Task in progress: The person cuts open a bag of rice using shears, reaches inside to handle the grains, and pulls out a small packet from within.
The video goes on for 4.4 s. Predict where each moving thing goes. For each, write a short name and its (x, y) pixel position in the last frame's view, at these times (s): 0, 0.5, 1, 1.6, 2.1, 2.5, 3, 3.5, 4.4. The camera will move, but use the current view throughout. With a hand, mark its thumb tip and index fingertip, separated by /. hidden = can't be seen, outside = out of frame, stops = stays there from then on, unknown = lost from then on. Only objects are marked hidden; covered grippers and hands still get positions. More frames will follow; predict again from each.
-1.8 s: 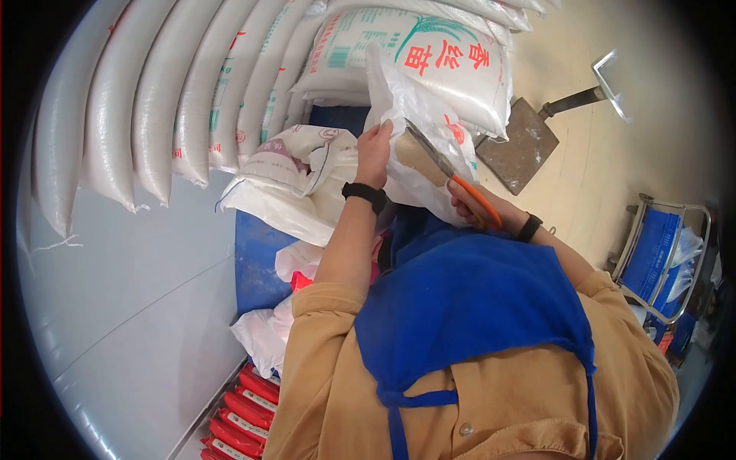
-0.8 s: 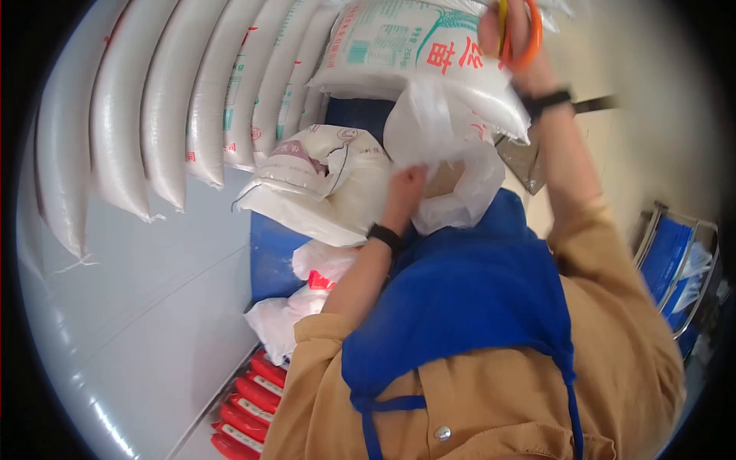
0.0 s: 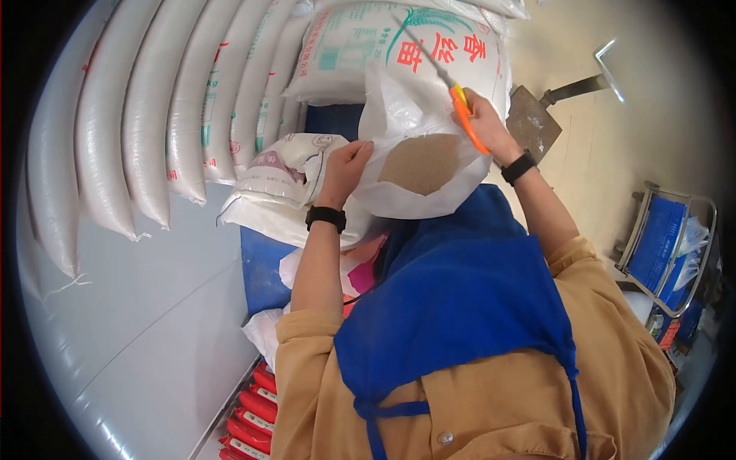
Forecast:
orange and yellow handled shears: (453, 89) (469, 93) (444, 94) (457, 98) (465, 98) (478, 101) (489, 101) (489, 84) (502, 104)
left hand: (369, 146)/(369, 150) (409, 158)/(403, 148) (396, 142)/(387, 148) (396, 146)/(391, 145) (407, 156)/(408, 150) (371, 215)/(371, 203) (374, 231)/(377, 220) (414, 161)/(410, 151) (430, 174)/(429, 173)
right hand: (450, 108)/(457, 108) (456, 110)/(461, 109) (434, 110)/(444, 107) (445, 110)/(452, 110) (451, 111)/(459, 110) (468, 120)/(479, 120) (481, 126)/(487, 122) (482, 102)/(491, 102) (492, 123)/(502, 125)

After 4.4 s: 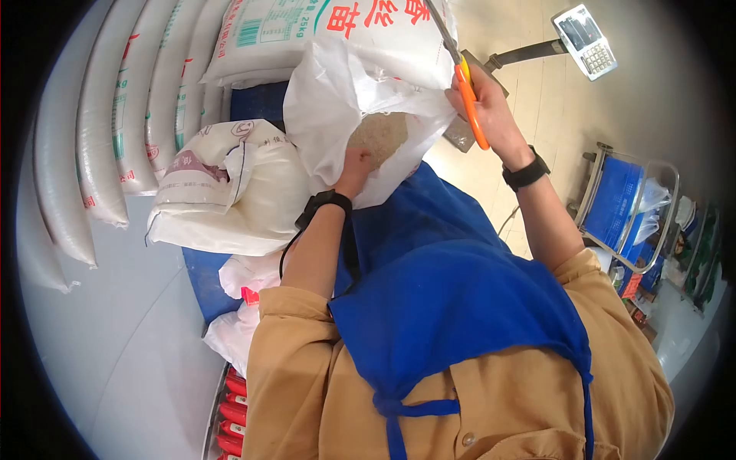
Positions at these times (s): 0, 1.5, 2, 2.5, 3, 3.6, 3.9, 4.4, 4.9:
orange and yellow handled shears: (460, 67) (459, 76) (479, 88) (486, 157) (502, 157) (498, 146) (471, 112) (415, 185) (392, 162)
left hand: (370, 152)/(368, 151) (362, 172)/(371, 173) (346, 222)/(354, 219) (382, 175)/(378, 168) (396, 153)/(392, 153) (304, 276)/(296, 264) (342, 172)/(317, 142) (318, 98)/(313, 119) (304, 93)/(312, 108)
right hand: (449, 89)/(459, 91) (448, 97)/(455, 95) (466, 112)/(472, 109) (466, 183)/(471, 171) (483, 173)/(483, 170) (478, 166)/(486, 165) (444, 138)/(462, 132) (410, 206)/(412, 202) (383, 181)/(393, 183)

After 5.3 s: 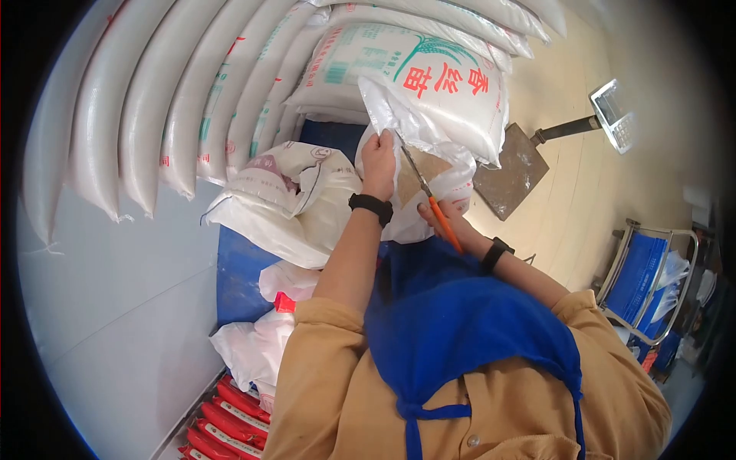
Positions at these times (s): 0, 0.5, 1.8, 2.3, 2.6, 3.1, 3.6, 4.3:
orange and yellow handled shears: (428, 193) (430, 191) (425, 170) (423, 168) (420, 162) (413, 155) stops
open white woven rice bag: (419, 161) (414, 159) (403, 141) (401, 140) (399, 140) stops
left hand: (386, 130)/(397, 137) (386, 121)/(395, 126) (382, 108)/(394, 115) (379, 109)/(390, 119) (383, 111)/(394, 119) (382, 115)/(394, 116) stops
right hand: (419, 207)/(428, 218) (423, 205)/(429, 216) (420, 186)/(426, 196) (413, 188)/(418, 195) (411, 179)/(415, 184) (405, 177)/(411, 180) (407, 189)/(419, 187) (412, 168)/(414, 177)

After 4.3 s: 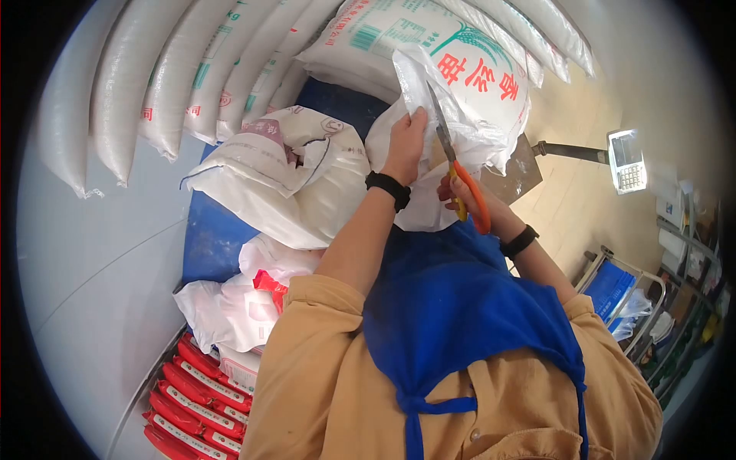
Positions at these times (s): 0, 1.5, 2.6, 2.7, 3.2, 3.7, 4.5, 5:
orange and yellow handled shears: (452, 159) (449, 154) (447, 140) (446, 139) (441, 143) (446, 139) (452, 151) (440, 142)
left hand: (422, 109)/(435, 113) (419, 111)/(433, 115) (458, 191)/(454, 187) (419, 122)/(406, 114) (426, 125)/(425, 126) (418, 127)/(427, 120) (427, 109)/(427, 111) (424, 121)/(428, 120)
right hand: (450, 181)/(441, 184) (452, 175)/(447, 187) (447, 167)/(435, 166) (445, 166)/(437, 167) (427, 170)/(429, 171) (440, 166)/(442, 171) (449, 179)/(446, 179) (430, 163)/(432, 171)

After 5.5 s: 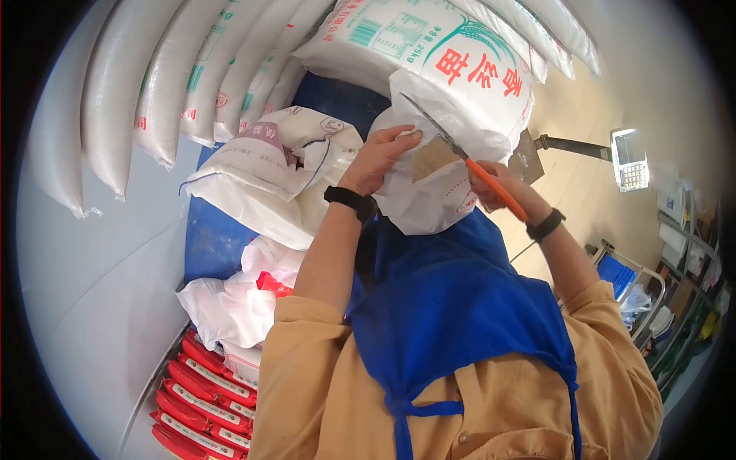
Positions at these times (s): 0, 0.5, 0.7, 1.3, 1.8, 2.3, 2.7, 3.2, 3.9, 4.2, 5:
orange and yellow handled shears: (465, 158) (436, 158) (447, 156) (455, 157) (461, 154) (459, 148) (462, 147) (452, 145) (460, 151) (461, 173) (461, 163)
open white woven rice bag: (430, 154) (441, 142) (449, 144) (449, 144) (449, 153) (442, 156) (440, 150) (435, 148) (431, 153) (434, 162) (462, 170)
left hand: (418, 133)/(428, 132) (414, 128)/(402, 111) (434, 136)/(414, 120) (454, 209)/(455, 211) (440, 118)/(417, 101) (421, 117)/(422, 116) (428, 114)/(431, 115) (425, 116)/(431, 117) (406, 126)/(410, 132) (413, 144)/(421, 142) (461, 215)/(455, 182)
right hand: (469, 175)/(470, 184) (430, 193)/(439, 177) (447, 189)/(455, 178) (459, 168)/(456, 177) (458, 184)/(454, 181) (456, 160)/(455, 168) (462, 162)/(457, 173) (439, 163)/(450, 160) (460, 170)/(463, 166) (467, 203)/(472, 202) (468, 158)/(461, 165)

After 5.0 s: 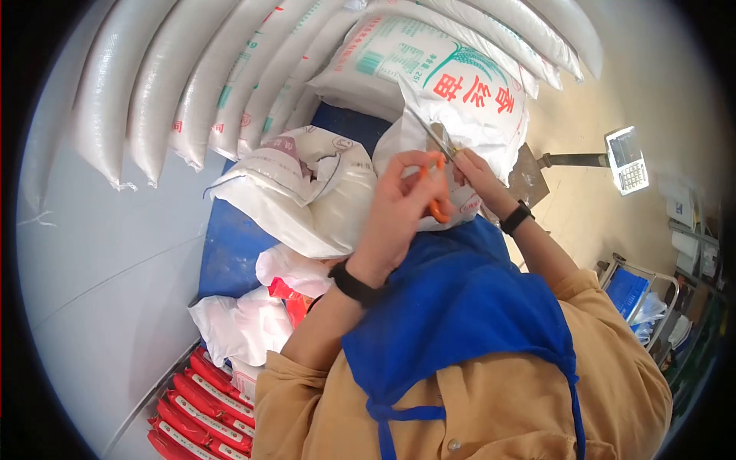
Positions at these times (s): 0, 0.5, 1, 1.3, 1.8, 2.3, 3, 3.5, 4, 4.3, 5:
orange and yellow handled shears: (444, 154) (509, 209) (427, 87) (468, 83) (445, 70) (470, 99) (509, 184) (458, 183) (442, 162) (439, 152) (436, 139)
open white woven rice bag: (428, 147) (428, 147) (449, 163) (450, 152) (453, 154) (453, 157) (451, 162) (449, 164) (442, 159) (435, 157) (431, 157)
left hand: (437, 181)/(433, 159) (503, 235)/(508, 225) (416, 93)/(402, 103) (405, 97)/(407, 116) (419, 101)/(416, 114) (420, 127)/(412, 125) (416, 130)/(413, 133) (419, 130)/(413, 133) (418, 131)/(417, 130) (414, 130)/(416, 130) (409, 139)/(416, 136)
right hand: (455, 156)/(451, 166) (519, 247)/(504, 218) (430, 104)/(439, 95) (450, 105)/(456, 104) (437, 89)/(446, 90) (464, 121)/(461, 109) (501, 220)/(497, 192) (449, 198)/(454, 210) (430, 175)/(433, 188) (433, 160)/(434, 179) (438, 145)/(437, 172)

